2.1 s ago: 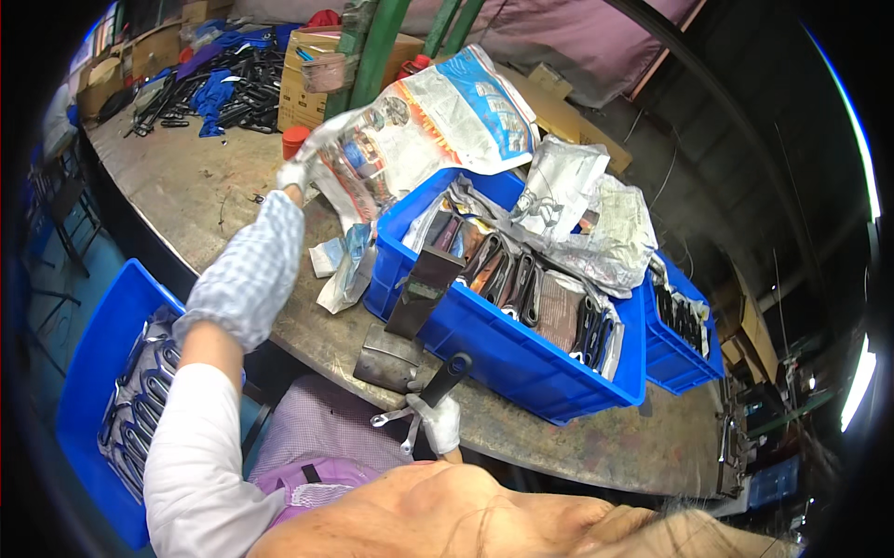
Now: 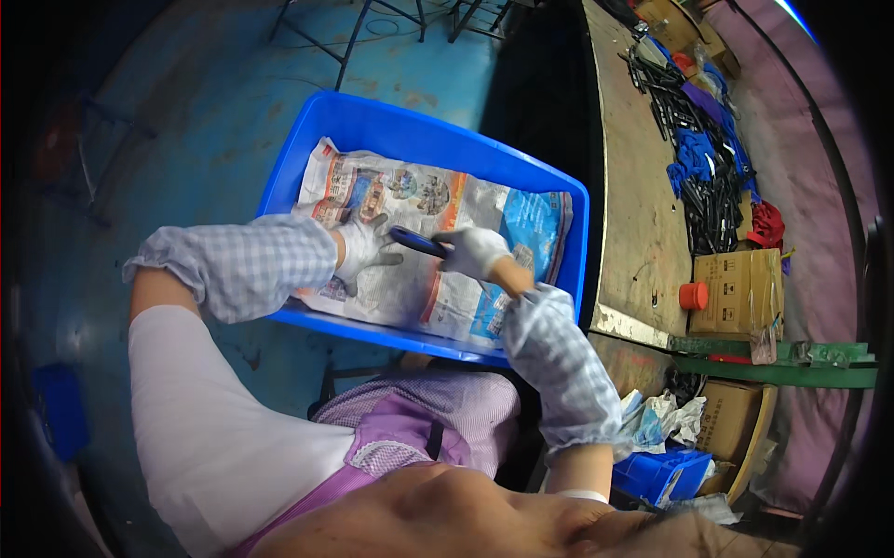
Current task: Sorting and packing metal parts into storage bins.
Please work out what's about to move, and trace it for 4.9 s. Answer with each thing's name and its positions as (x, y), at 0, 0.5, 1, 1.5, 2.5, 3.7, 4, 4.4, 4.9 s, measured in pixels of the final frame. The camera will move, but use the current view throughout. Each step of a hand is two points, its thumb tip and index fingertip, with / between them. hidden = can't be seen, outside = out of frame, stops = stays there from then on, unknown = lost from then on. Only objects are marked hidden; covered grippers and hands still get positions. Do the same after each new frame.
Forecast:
colorful printed newspaper sheet: (426, 244) (428, 249) (459, 267) (467, 269) (465, 284) (452, 266) stops
forked metal handle: (430, 247) (377, 184) (388, 177) stops
forked metal handle: hidden hidden hidden hidden hidden outside outside (590, 504) (600, 488)
left hand: (352, 296)/(398, 259) (347, 273)/(389, 263) (502, 227)/(508, 209) (499, 220)/(496, 199) (508, 245)/(519, 225) (582, 479)/(597, 482) (575, 544)/(592, 550) (552, 462)/(548, 456) (569, 477)/(571, 462)
right hand: (447, 267)/(439, 246) (441, 223)/(436, 201) (491, 316)/(495, 309) (486, 326)/(486, 312) (569, 397)/(575, 377) outside outside (578, 486)/(578, 486) (584, 486)/(590, 487)

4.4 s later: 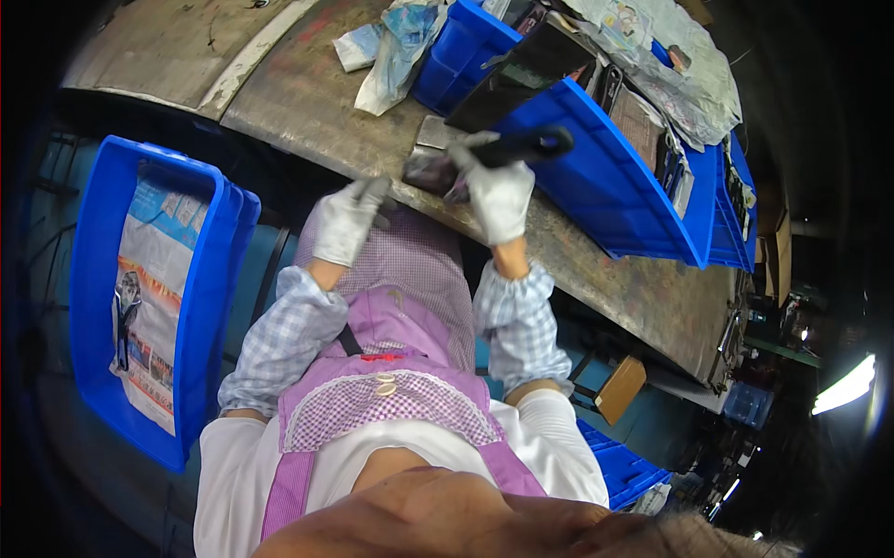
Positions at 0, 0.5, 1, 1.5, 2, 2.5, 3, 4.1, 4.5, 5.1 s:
forked metal handle: (496, 151) (481, 124) (376, 228) (159, 195) (147, 211) (136, 229) stops
forked metal handle: hidden hidden hidden hidden (634, 97) (700, 164) (465, 136) (459, 131) (414, 164) (180, 210)
left hand: (394, 191)/(393, 187) (433, 169)/(411, 159) (382, 209)/(391, 202) (152, 204)/(152, 196) (142, 190)/(139, 178) (405, 214)/(417, 180) (392, 184)/(389, 174) (420, 180)/(385, 178) (394, 181)/(396, 204) (206, 181)/(212, 183)
right hand: (448, 163)/(454, 160) (462, 148)/(474, 136) (377, 189)/(356, 177) (415, 234)/(405, 224) (646, 114)/(644, 107) (691, 153)/(679, 145) (451, 150)/(454, 132) (453, 196)/(469, 179) (428, 167)/(422, 153) (423, 202)/(408, 186)

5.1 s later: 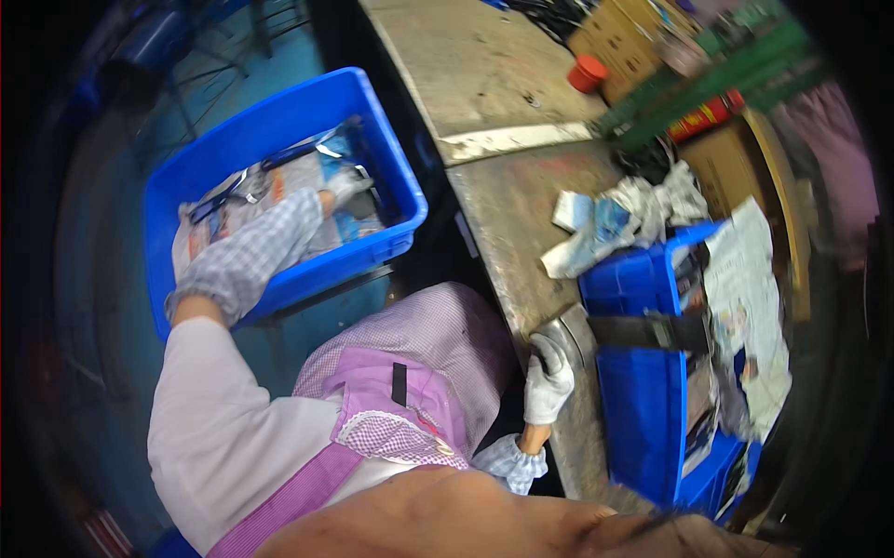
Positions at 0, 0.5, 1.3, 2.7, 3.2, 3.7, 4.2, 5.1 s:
forked metal handle: (369, 188) hidden hidden (388, 197) stops
forked metal handle: hidden (701, 459) (627, 415) (452, 355) (367, 208) (370, 206) stops
forked metal handle: hidden hidden hidden hidden hidden (710, 462) (538, 444) (594, 337)
left hand: (402, 193)/(403, 197) (395, 199)/(398, 195) (523, 359)/(543, 348) (477, 353)/(483, 343) (377, 231)/(387, 227) (408, 226)/(425, 215) (527, 394)/(545, 394) (547, 351)/(523, 328)
right hand: (546, 369)/(547, 351) (713, 443)/(712, 451) (629, 408)/(631, 403) (515, 354)/(511, 335) (695, 438)/(689, 427) (722, 453)/(712, 458) (532, 426)/(553, 406) (570, 363)/(591, 356)

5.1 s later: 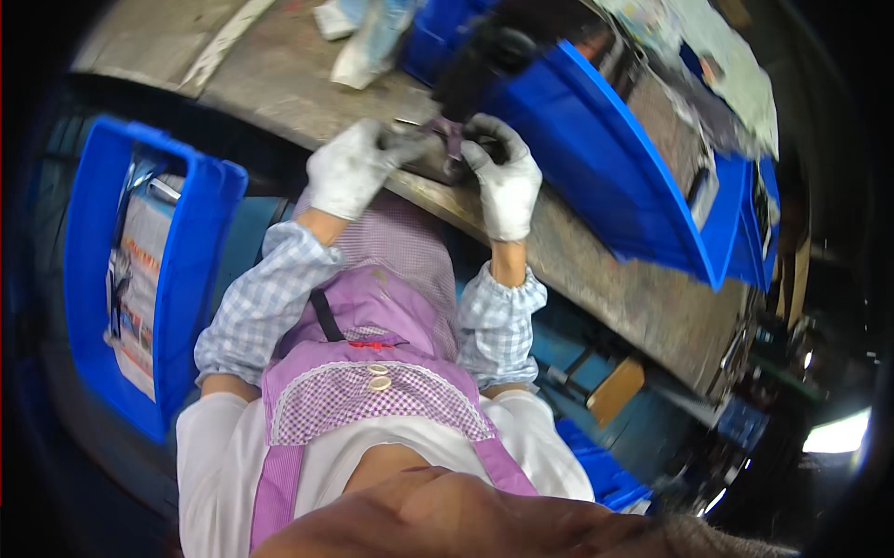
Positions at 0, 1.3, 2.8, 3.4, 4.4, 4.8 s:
forked metal handle: (468, 98) (154, 198) (164, 209) stops
forked metal handle: hidden (694, 150) (459, 110) (155, 227) stops
forked metal handle: hidden hidden hidden hidden (732, 101) (476, 173)
left hand: (421, 152)/(379, 150) (185, 199)/(184, 179) (424, 149)/(399, 143) (161, 230)/(162, 215) (304, 169)/(314, 147) (415, 203)/(420, 173)
right hand: (454, 146)/(477, 121) (695, 168)/(699, 180) (448, 133)/(460, 122) (402, 194)/(376, 182) (718, 105)/(704, 104) (438, 171)/(450, 160)

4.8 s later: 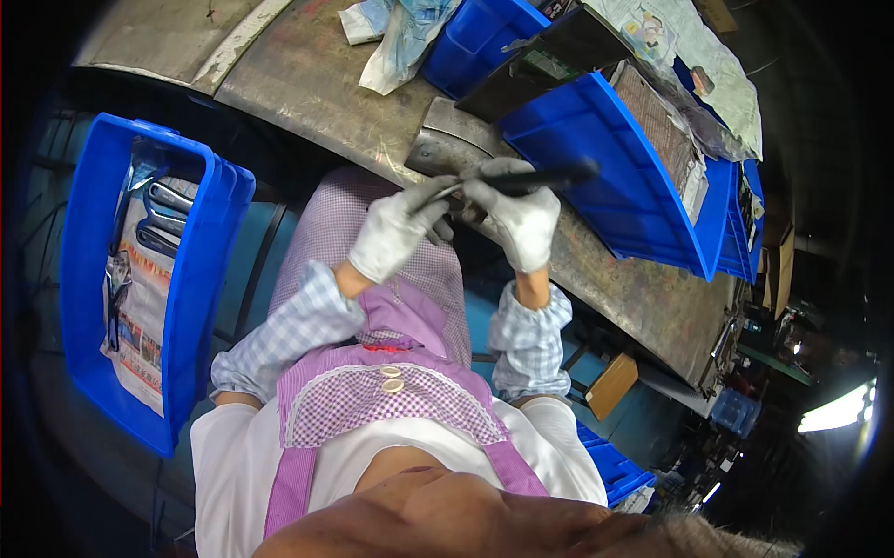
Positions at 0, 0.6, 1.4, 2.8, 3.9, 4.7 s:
forked metal handle: (510, 181) (482, 110) (321, 263) (159, 257) stops
forked metal handle: hidden hidden hidden (537, 144) (430, 148) (151, 286)
left hand: (451, 211)/(453, 181) (436, 164)/(406, 156) (329, 216)/(341, 216) (379, 190)/(375, 184) (410, 162)/(407, 159) (175, 286)/(165, 266)
right hand: (481, 180)/(490, 170) (493, 154)/(504, 135) (380, 180)/(359, 164) (516, 139)/(514, 131) (442, 143)/(438, 136) (486, 225)/(474, 213)

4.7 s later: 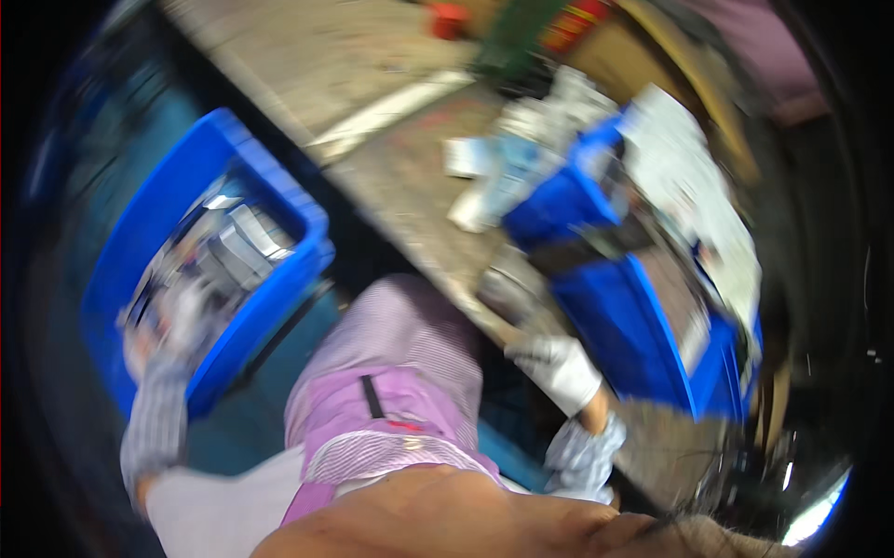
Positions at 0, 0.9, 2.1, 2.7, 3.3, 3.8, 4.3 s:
crumpled gray newspaper sheet: (694, 195) (694, 195) (694, 195) (694, 195) (694, 195) (694, 195) (742, 267)
forked metal handle: hidden (675, 383) (558, 275) (519, 291) (195, 295) (211, 281) (201, 302)
forked metal handle: hidden hidden hidden hidden hidden (618, 196) (775, 307)
left hand: (217, 303)/(215, 280) (510, 341)/(541, 324) (485, 296)/(476, 283) (488, 300)/(475, 291) (190, 273)/(179, 276) (228, 257)/(217, 251) (382, 287)/(384, 277)
right hand: (527, 360)/(520, 348) (626, 419)/(636, 406) (533, 283)/(539, 275) (521, 285)/(527, 274) (486, 329)/(474, 315) (646, 208)/(633, 185) (761, 296)/(772, 289)

